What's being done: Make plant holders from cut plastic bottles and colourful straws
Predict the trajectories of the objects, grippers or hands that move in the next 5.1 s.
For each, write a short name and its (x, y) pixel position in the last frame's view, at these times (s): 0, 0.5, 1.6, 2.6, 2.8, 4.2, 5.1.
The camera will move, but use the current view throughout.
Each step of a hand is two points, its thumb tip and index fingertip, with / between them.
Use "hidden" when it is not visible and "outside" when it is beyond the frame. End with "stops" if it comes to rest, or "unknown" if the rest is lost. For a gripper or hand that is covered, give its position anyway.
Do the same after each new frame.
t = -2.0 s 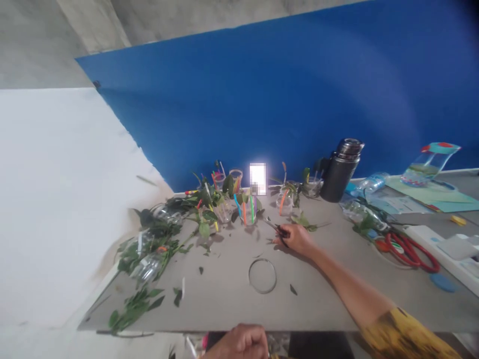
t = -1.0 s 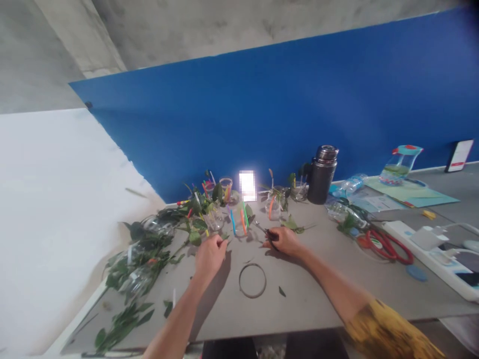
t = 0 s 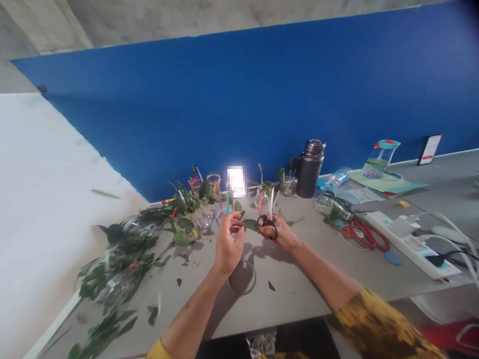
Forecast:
black-handled scissors: (269, 221) (267, 224) (255, 234) (266, 225) (269, 226) (254, 239) (264, 226)
small dark green leaf: (251, 224) (244, 221) (233, 215) (245, 220) (246, 232) (236, 212) (242, 229)
left hand: (243, 227)/(241, 219) (250, 226)/(247, 231) (240, 219)/(236, 227) (248, 226)/(249, 231) (253, 232)/(249, 215) (240, 217)/(240, 223) (247, 231)/(246, 235)
right hand: (259, 231)/(260, 227) (255, 234)/(258, 230) (246, 245)/(256, 242) (253, 235)/(258, 229) (259, 237)/(260, 234) (248, 250)/(256, 255) (251, 237)/(255, 232)

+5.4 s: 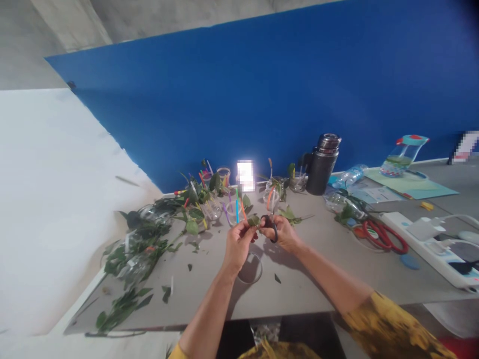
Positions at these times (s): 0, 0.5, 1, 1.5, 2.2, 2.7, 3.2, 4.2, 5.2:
small dark green leaf: (253, 221) (250, 223) (249, 222) (217, 206) (212, 193) (214, 194) (213, 195) (216, 195) (217, 197)
left hand: (260, 225)/(259, 228) (255, 225)/(254, 229) (254, 232)/(253, 232) (226, 214)/(224, 221) (216, 200)/(218, 205) (218, 203)/(220, 208) (218, 204)/(219, 213) (221, 205)/(219, 213) (243, 228)/(245, 234)
right hand: (259, 232)/(263, 227) (259, 226)/(263, 227) (257, 231)/(262, 227) (254, 236)/(257, 234) stops

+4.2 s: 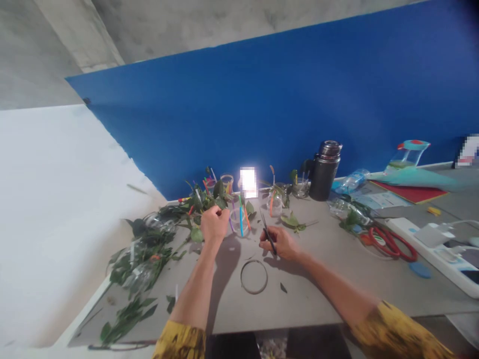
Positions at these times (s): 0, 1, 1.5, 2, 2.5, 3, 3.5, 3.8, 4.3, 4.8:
black-handled scissors: (268, 234) (269, 234) (279, 224) (278, 224) (282, 221) (274, 230) (278, 226) (279, 226) (268, 239) (267, 238)
green leaf sprig: (251, 208) (251, 208) (251, 208) (257, 221) (264, 238) (256, 226) (257, 223) (261, 219) (253, 213) (256, 213)
left hand: (225, 211)/(223, 220) (248, 235)/(249, 241) unknown
right hand: (261, 246)/(264, 243) (262, 242)/(265, 240) (268, 224)/(272, 226) (267, 225)/(272, 227) (271, 222)/(275, 224) (263, 239)/(265, 237) (264, 235)/(268, 233) (266, 232)/(269, 235) (263, 245)/(263, 253) (259, 244)/(268, 255)

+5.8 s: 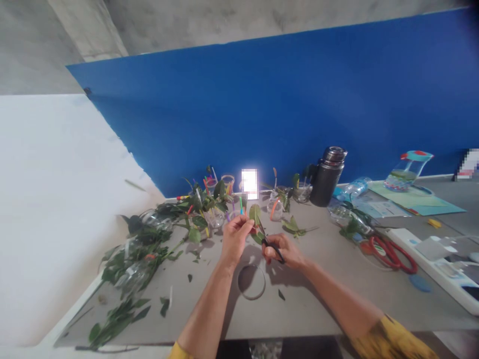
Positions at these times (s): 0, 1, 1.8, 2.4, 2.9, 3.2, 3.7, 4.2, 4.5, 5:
black-handled scissors: (268, 243) (268, 242) (268, 241) (268, 243) (267, 242) (267, 242) (278, 233) (284, 228) stops
green leaf sprig: (256, 219) (256, 218) (255, 219) (254, 218) (257, 220) (257, 220) (255, 225) (263, 226) (261, 228) (257, 231)
left hand: (254, 220)/(252, 226) (257, 219)/(253, 227) (256, 219)/(253, 227) (255, 218)/(251, 226) (260, 222)/(255, 231) (258, 221)/(255, 227) (255, 222)/(251, 229) (268, 229)/(263, 234) (265, 227)/(263, 232) (257, 223)/(254, 229)
right hand: (263, 251)/(266, 259) (259, 249)/(270, 257) (257, 251)/(271, 256) (258, 248)/(267, 256) (256, 248)/(268, 255) (254, 249)/(270, 255) (263, 239)/(266, 236) (270, 232)/(274, 229) stops

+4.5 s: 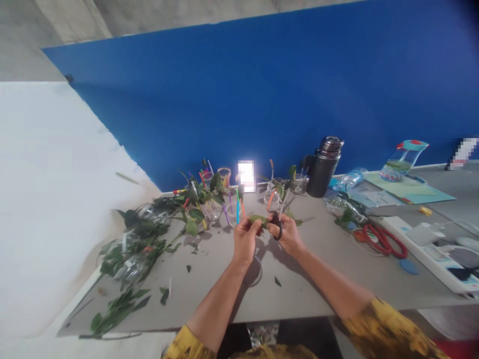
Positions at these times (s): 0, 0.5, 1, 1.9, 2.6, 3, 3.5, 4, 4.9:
left hand: (261, 218)/(259, 223) (253, 215)/(250, 221) (251, 213)/(250, 225) (269, 222)/(266, 225) (240, 206)/(239, 211) (235, 199)/(235, 200) (236, 199)/(238, 201) (234, 202)/(236, 202) (233, 203)/(236, 202)
right hand: (264, 225)/(269, 223) (266, 222)/(270, 220) (264, 224)/(269, 221) (265, 223)/(270, 221) (263, 228)/(265, 230) stops

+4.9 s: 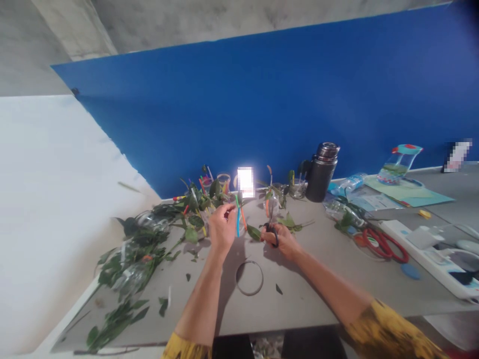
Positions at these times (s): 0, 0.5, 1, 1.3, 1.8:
black-handled scissors: (271, 228) (279, 225) (277, 225) (282, 221) (284, 221)
green leaf sprig: (254, 232) (257, 233) (264, 234) (268, 234) (269, 226)
orange straw: (267, 206) (267, 206) (262, 205) (261, 211) (256, 213)
left hand: (233, 209)/(236, 208) (254, 241)/(261, 239) (264, 239)/(267, 242) (257, 225)/(255, 229) (264, 234)/(261, 234)
right hand: (262, 236)/(263, 238) (266, 227)/(269, 231) (265, 226)/(269, 230) (268, 223)/(270, 227) (271, 227)/(274, 225)

